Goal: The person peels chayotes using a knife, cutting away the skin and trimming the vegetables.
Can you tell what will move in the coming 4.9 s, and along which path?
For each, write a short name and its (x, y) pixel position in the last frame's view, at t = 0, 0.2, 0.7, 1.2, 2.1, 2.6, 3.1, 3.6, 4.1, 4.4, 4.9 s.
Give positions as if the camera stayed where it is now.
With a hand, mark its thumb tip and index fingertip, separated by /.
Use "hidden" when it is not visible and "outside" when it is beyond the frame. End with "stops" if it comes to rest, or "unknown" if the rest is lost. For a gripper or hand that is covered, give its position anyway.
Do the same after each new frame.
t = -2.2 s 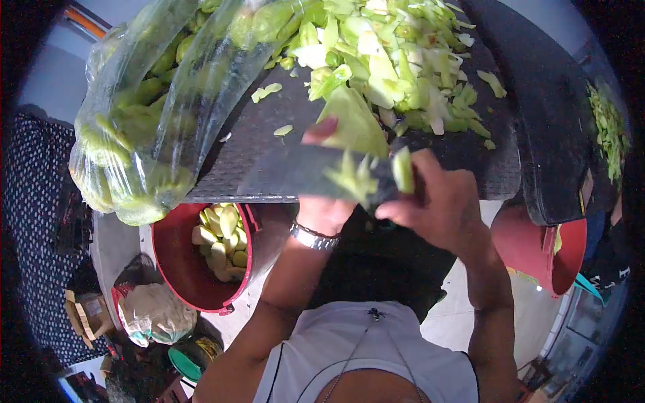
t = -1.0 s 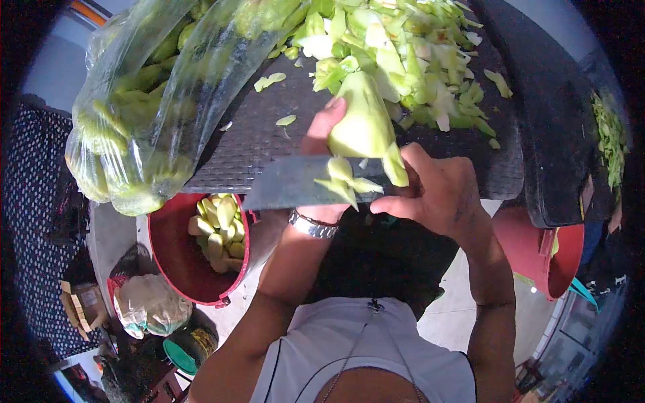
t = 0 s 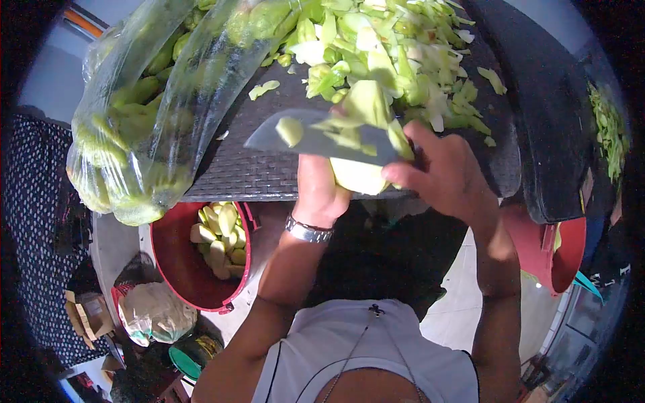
large knife with red handle: (338, 138) (413, 70) (379, 95) (401, 81) (337, 188) (361, 164) (419, 88) (323, 179) (359, 144) (358, 142) (334, 169)
peeled chayote: (363, 139) (354, 146) (363, 155) (356, 156) (355, 131) (340, 124) (335, 134) (352, 128) (356, 134) stops
left hand: (328, 120)/(348, 107) (320, 114)/(358, 105) (334, 129)/(354, 106) (319, 122)/(355, 108) (327, 107)/(355, 94) (318, 110)/(334, 90) (308, 115)/(329, 90) (322, 104)/(346, 87) (327, 106)/(349, 90) (326, 113)/(347, 93) (334, 111)/(358, 90)
right hand: (387, 169)/(409, 143) (423, 112)/(440, 100) (401, 151)/(426, 125) (426, 116)/(443, 109) (375, 216)/(406, 175) (392, 197)/(421, 157) (431, 128)/(451, 125) (364, 214)/(398, 164) (396, 189)/(424, 154) (398, 170)/(426, 142) (385, 187)/(404, 147)

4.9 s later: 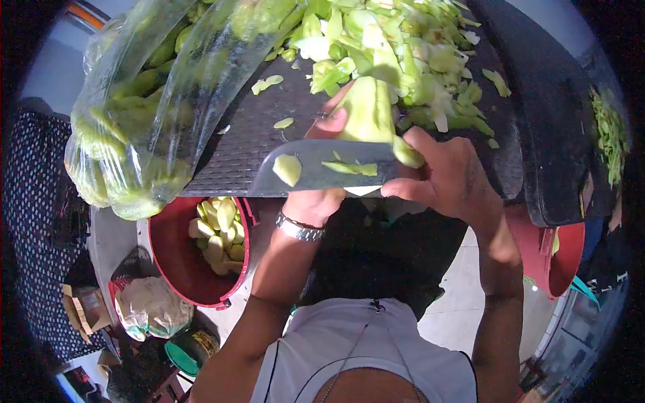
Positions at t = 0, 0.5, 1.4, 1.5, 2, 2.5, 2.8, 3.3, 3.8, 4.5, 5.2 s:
large knife with red handle: (338, 166) (345, 129) (335, 187) (338, 189) (441, 77) (340, 174) (396, 108) (341, 180) (337, 191) (371, 103) (418, 80)
peeled chayote: (366, 131) (358, 144) (358, 131) (359, 131) (342, 135) (366, 123) (350, 133) (368, 126) (371, 129) (353, 146) (349, 145)
left hand: (341, 108)/(364, 87) (318, 122)/(349, 100) (329, 113)/(367, 105) (332, 113)/(366, 105) (308, 108)/(347, 96) (341, 114)/(358, 93) (319, 111)/(352, 96) (341, 114)/(383, 107) (337, 114)/(380, 109) (316, 123)/(347, 97) (307, 125)/(364, 109)
right hand: (389, 186)/(409, 147) (397, 159)/(423, 144) (378, 221)/(409, 170) (383, 216)/(414, 165) (452, 116)/(469, 113) (386, 202)/(415, 157) (423, 151)/(444, 134) (383, 209)/(413, 161) (385, 210)/(412, 158) (411, 152)/(439, 128) (440, 113)/(455, 112)

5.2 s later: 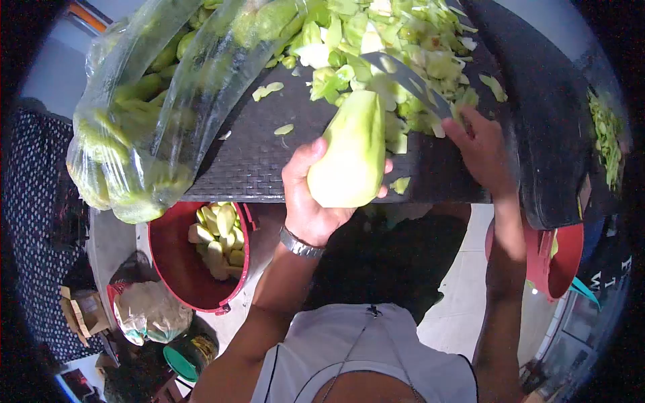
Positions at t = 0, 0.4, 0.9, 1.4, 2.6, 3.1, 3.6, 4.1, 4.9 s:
large knife with red handle: (415, 87) (381, 113) (339, 175) (380, 81) (316, 202) (387, 95) (417, 60) (418, 61) (419, 182)
peeled chayote: (349, 151) (358, 156) (367, 130) (342, 140) (344, 150) (347, 163) (346, 163) (339, 162) (276, 161)
left hand: (308, 131)/(363, 116) (328, 128)/(371, 123) (322, 123)/(365, 114) (300, 116)/(356, 107) (305, 136)/(361, 118) (297, 139)/(367, 121) (303, 132)/(366, 118) (298, 133)/(354, 119) (229, 144)/(287, 115)
right hand: (437, 119)/(452, 117) (413, 156)/(435, 133) (390, 198)/(412, 161) (417, 121)/(436, 129) (371, 231)/(391, 168) (417, 144)/(440, 119) (451, 119)/(450, 100) (456, 81)/(469, 69) (449, 186)/(470, 171)

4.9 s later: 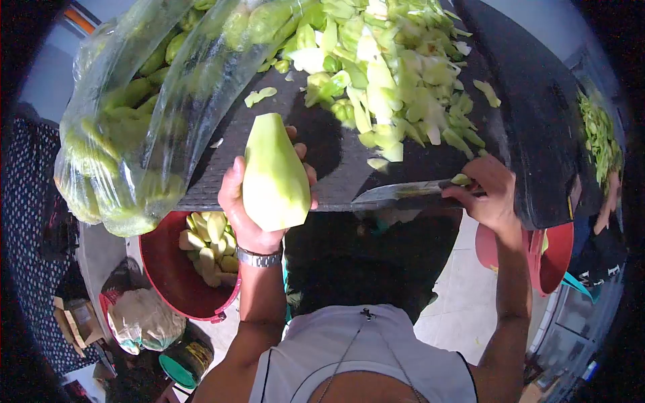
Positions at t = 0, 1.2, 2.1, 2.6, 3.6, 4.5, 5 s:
large knife with red handle: (415, 189) (425, 201) (336, 46) (400, 27) (384, 125) (388, 128) (357, 109)
peeled chayote: (274, 173) (272, 171) (245, 188) (270, 174) (350, 140) (371, 163) (358, 145)
pile of green peels: (388, 69) (388, 69) (360, 22) (367, 38) (384, 39) stops
left hand: (226, 157)/(284, 125) (224, 157)/(284, 130) (198, 182)/(250, 143) (228, 153)/(269, 132) (319, 98)/(341, 95) (336, 110)/(352, 110) (313, 94)/(331, 87)
right hand: (445, 193)/(466, 179) (473, 200)/(473, 199) (365, 42)/(371, 32) (414, 48)/(424, 65) (416, 190)/(382, 163) (403, 195)/(383, 180) (390, 183)/(389, 170)

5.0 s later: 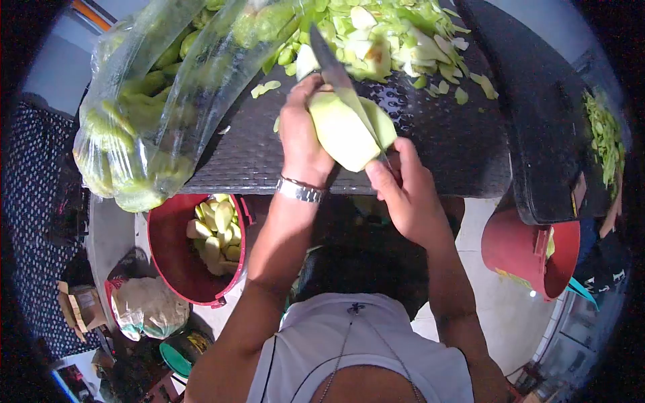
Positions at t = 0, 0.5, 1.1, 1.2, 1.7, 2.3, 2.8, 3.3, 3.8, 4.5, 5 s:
large knife with red handle: (345, 93) (394, 140) (391, 122) (390, 127) (440, 95) (366, 110) (323, 138) (350, 49) (398, 19) (392, 165) (389, 161)
peeled chayote: (351, 129) (382, 140) (384, 131) (380, 133) (357, 135) (338, 106) (347, 105) (342, 116) (322, 122) (326, 112) (349, 129)
cut chayote half: hidden hidden hidden (410, 118) (418, 102) stops
left hand: (308, 83)/(325, 77) (394, 128)/(393, 95) (394, 134)/(387, 91) (398, 141)/(390, 92) (368, 155)/(340, 100) (323, 85)/(338, 71) (336, 90)/(363, 94) (330, 94)/(342, 88) (284, 102)/(322, 79) (296, 88)/(331, 74) (322, 101)/(350, 94)
right hand: (374, 159)/(377, 150) (395, 168)/(404, 158) (411, 173)/(419, 149) (413, 170)/(421, 148) (430, 139)/(418, 145) (389, 164)/(417, 119) (353, 173)/(399, 99) (382, 96)/(388, 81) (397, 18)/(386, 26) (415, 196)/(408, 158) (407, 189)/(402, 155)

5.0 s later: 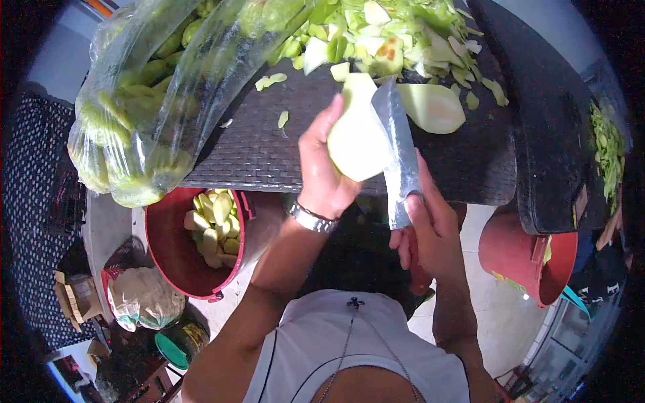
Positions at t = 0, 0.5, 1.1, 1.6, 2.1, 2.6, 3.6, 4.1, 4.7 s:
large knife with red handle: (399, 166) (396, 148) (403, 154) (355, 176) (356, 141) (381, 62) (333, 135) (333, 117) (359, 100)
peeled chayote: (360, 131) (376, 145) (351, 123) (353, 116) (371, 142) (325, 94) (336, 100) (355, 116) (362, 109)
left hand: (334, 100)/(363, 94) (346, 121)/(379, 114) (299, 97)/(350, 76) (298, 94)/(355, 78) (314, 125)/(358, 104) (304, 72)/(335, 60) (278, 83)/(331, 62) (314, 100)/(349, 82) (401, 136)/(364, 85)
right hand: (416, 196)/(412, 160) (413, 175)/(414, 138) (397, 191)/(409, 151) (375, 218)/(400, 199) (376, 188)/(393, 179) (386, 84)/(379, 122) (357, 185)/(381, 170) (360, 160)/(389, 143) (378, 174)/(377, 141)

